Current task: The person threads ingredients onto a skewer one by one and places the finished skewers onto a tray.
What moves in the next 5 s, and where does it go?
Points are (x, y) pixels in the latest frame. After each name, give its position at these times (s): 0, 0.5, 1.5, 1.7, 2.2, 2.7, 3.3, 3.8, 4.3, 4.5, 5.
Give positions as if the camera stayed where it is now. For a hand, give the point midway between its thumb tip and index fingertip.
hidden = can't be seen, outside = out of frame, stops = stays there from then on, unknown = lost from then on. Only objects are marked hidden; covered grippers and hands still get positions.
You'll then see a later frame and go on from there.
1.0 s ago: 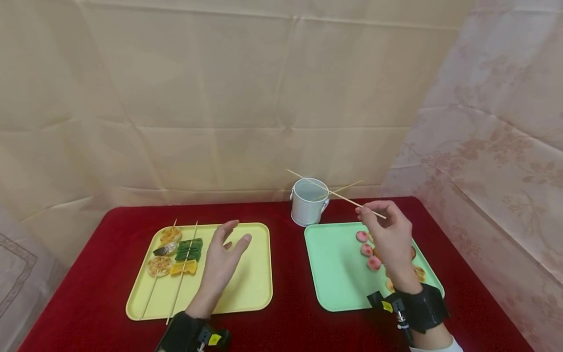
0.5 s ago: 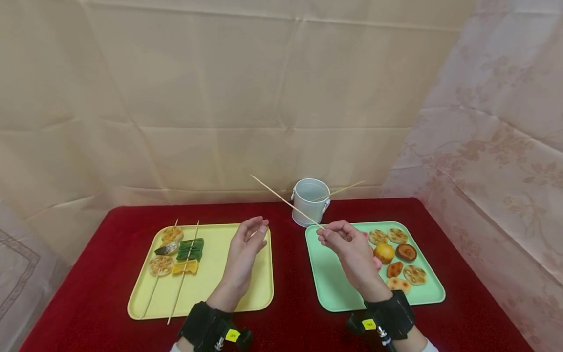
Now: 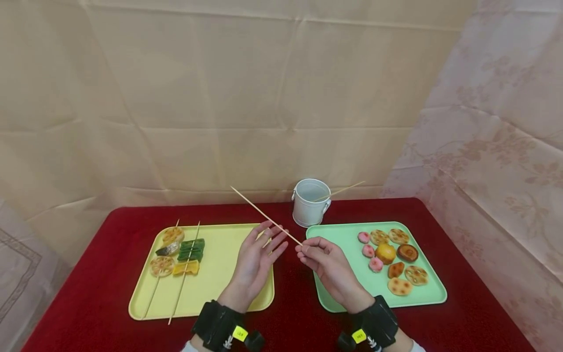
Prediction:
wooden skewer: (267, 216) (260, 224) (255, 235) (256, 235) (253, 234) (254, 237) (252, 237) (255, 239) (257, 241) (259, 241) (262, 241)
pink meatball: (364, 237) (364, 237) hidden hidden hidden hidden hidden (346, 222) (329, 218) (323, 220) (314, 219)
left hand: (272, 225) (275, 232) (259, 237) (258, 239) (252, 243) (251, 249) (250, 250) (251, 251) (254, 254) stops
right hand: (304, 244) (297, 250) (333, 228) (347, 223) (359, 228) (361, 235) (362, 236) (344, 222) (327, 217) (323, 216) (315, 215)

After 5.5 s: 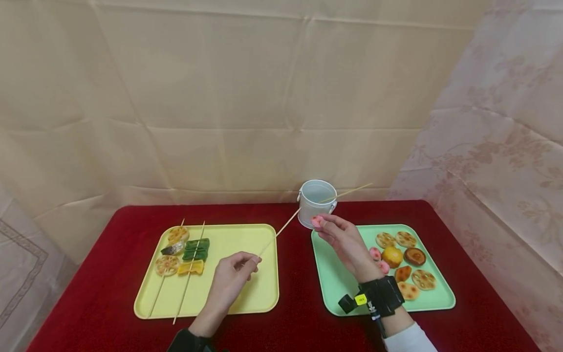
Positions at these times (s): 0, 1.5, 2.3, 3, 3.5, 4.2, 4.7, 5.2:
wooden skewer: (267, 246) (277, 252) (278, 253) (280, 262) (281, 265) (278, 261) stops
pink meatball: (318, 222) (317, 217) (313, 222) (301, 233) (293, 242) (281, 257) (280, 258) (277, 259)
left hand: (260, 261) (266, 268) (267, 267) (275, 273) (280, 275) (278, 270) stops
right hand: (320, 218) (320, 216) (315, 219) (303, 230) (294, 238) (281, 252) (280, 253) (287, 249)

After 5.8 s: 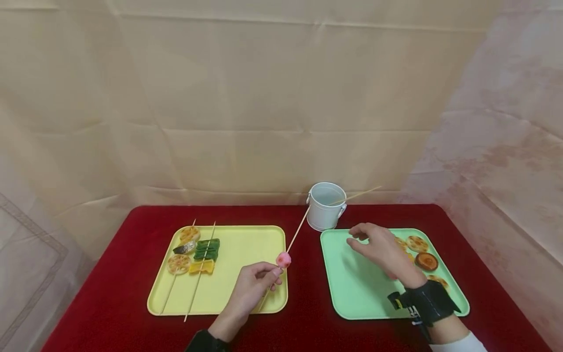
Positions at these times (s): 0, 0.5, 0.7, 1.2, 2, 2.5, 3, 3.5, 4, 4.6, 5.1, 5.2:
pink meatball: hidden hidden hidden hidden (337, 237) (331, 231) (328, 226) (335, 219) (334, 219) (329, 221) (321, 228) (316, 229)
right hand: (349, 238) (375, 249) (380, 251) (373, 253) (334, 232) (331, 223) (328, 222) (335, 216) (334, 216) (331, 218) (321, 225) (318, 227)

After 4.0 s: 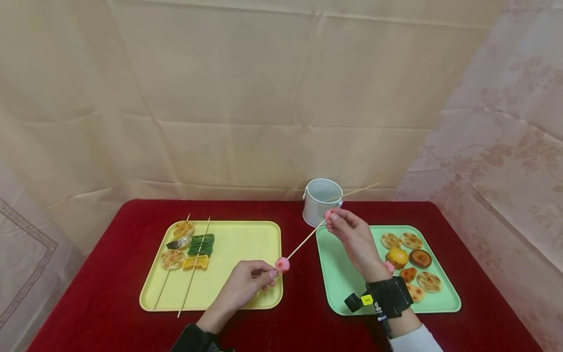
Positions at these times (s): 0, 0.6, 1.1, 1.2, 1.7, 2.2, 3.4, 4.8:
wooden skewer: (287, 259) (288, 260) (288, 260) (288, 260) (286, 257) (285, 258) (279, 257) (257, 257)
pink meatball: (282, 265) (284, 266) (285, 265) (284, 264) (282, 261) (283, 261) (278, 260) (257, 257)
pink meatball: (331, 216) (326, 218) (317, 225) (313, 226) (298, 238) (294, 244) (287, 247) (264, 243)
left hand: (279, 275) (281, 277) (283, 276) (282, 275) (281, 274) (281, 272) (275, 270) (256, 269)
right hand: (330, 213) (327, 215) (318, 222) (314, 224) (299, 236) (294, 241) (310, 233) (380, 264)

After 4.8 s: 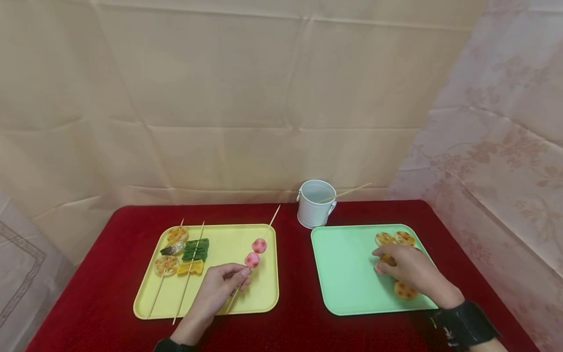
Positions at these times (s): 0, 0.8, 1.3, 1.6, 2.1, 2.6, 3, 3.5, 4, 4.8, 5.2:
wooden skewer: (252, 260) (253, 261) (257, 261) (261, 259) (269, 260) (269, 260) (269, 262) (272, 264) (279, 268) (279, 272) (280, 273)
pink meatball: (252, 260) (253, 261) (257, 261) (260, 260) (268, 261) (268, 262) (269, 264) (271, 266) (275, 272) stops
pink meatball: (259, 245) (260, 246) (264, 247) (267, 246) (275, 247) (275, 248) (276, 250) (280, 252) (285, 259) (286, 263) (287, 264)
pink meatball: (380, 267) (381, 266) (370, 255) (349, 242) (329, 230) (317, 231) (318, 230) (317, 230) (322, 225) stops
left hand: (252, 272) (253, 273) (256, 273) (259, 271) (267, 271) (267, 273) (268, 275) (270, 278) (273, 284) stops
right hand: (375, 263) (378, 271) (365, 256) (347, 243) (327, 231) (314, 230) (314, 228) (318, 225) (323, 220) stops

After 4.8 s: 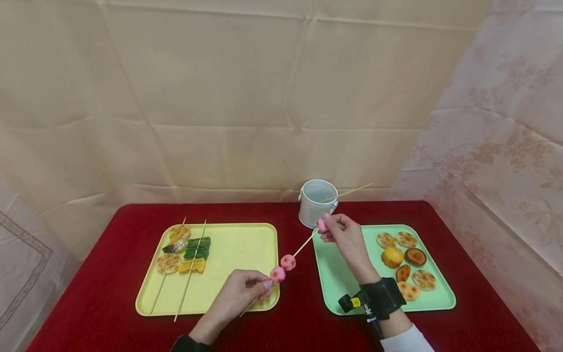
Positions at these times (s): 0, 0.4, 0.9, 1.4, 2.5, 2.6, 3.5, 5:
wooden skewer: (281, 271) (281, 272) (282, 271) (281, 272) (283, 271) (283, 271) (282, 268) (236, 262)
pink meatball: (278, 275) (279, 275) (278, 275) (278, 277) (279, 275) (280, 275) (280, 271) (236, 262)
pink meatball: (288, 262) (288, 263) (289, 264) (287, 264) (290, 262) (290, 262) (289, 257) (242, 248)
pink meatball: (323, 225) (323, 226) (324, 226) (323, 227) (316, 230) (317, 230) (296, 243) (248, 233)
left hand: (274, 286) (275, 287) (275, 287) (275, 288) (277, 287) (278, 287) (278, 283) (233, 275)
right hand: (325, 218) (325, 219) (326, 220) (324, 220) (318, 224) (317, 224) (297, 241) (303, 234)

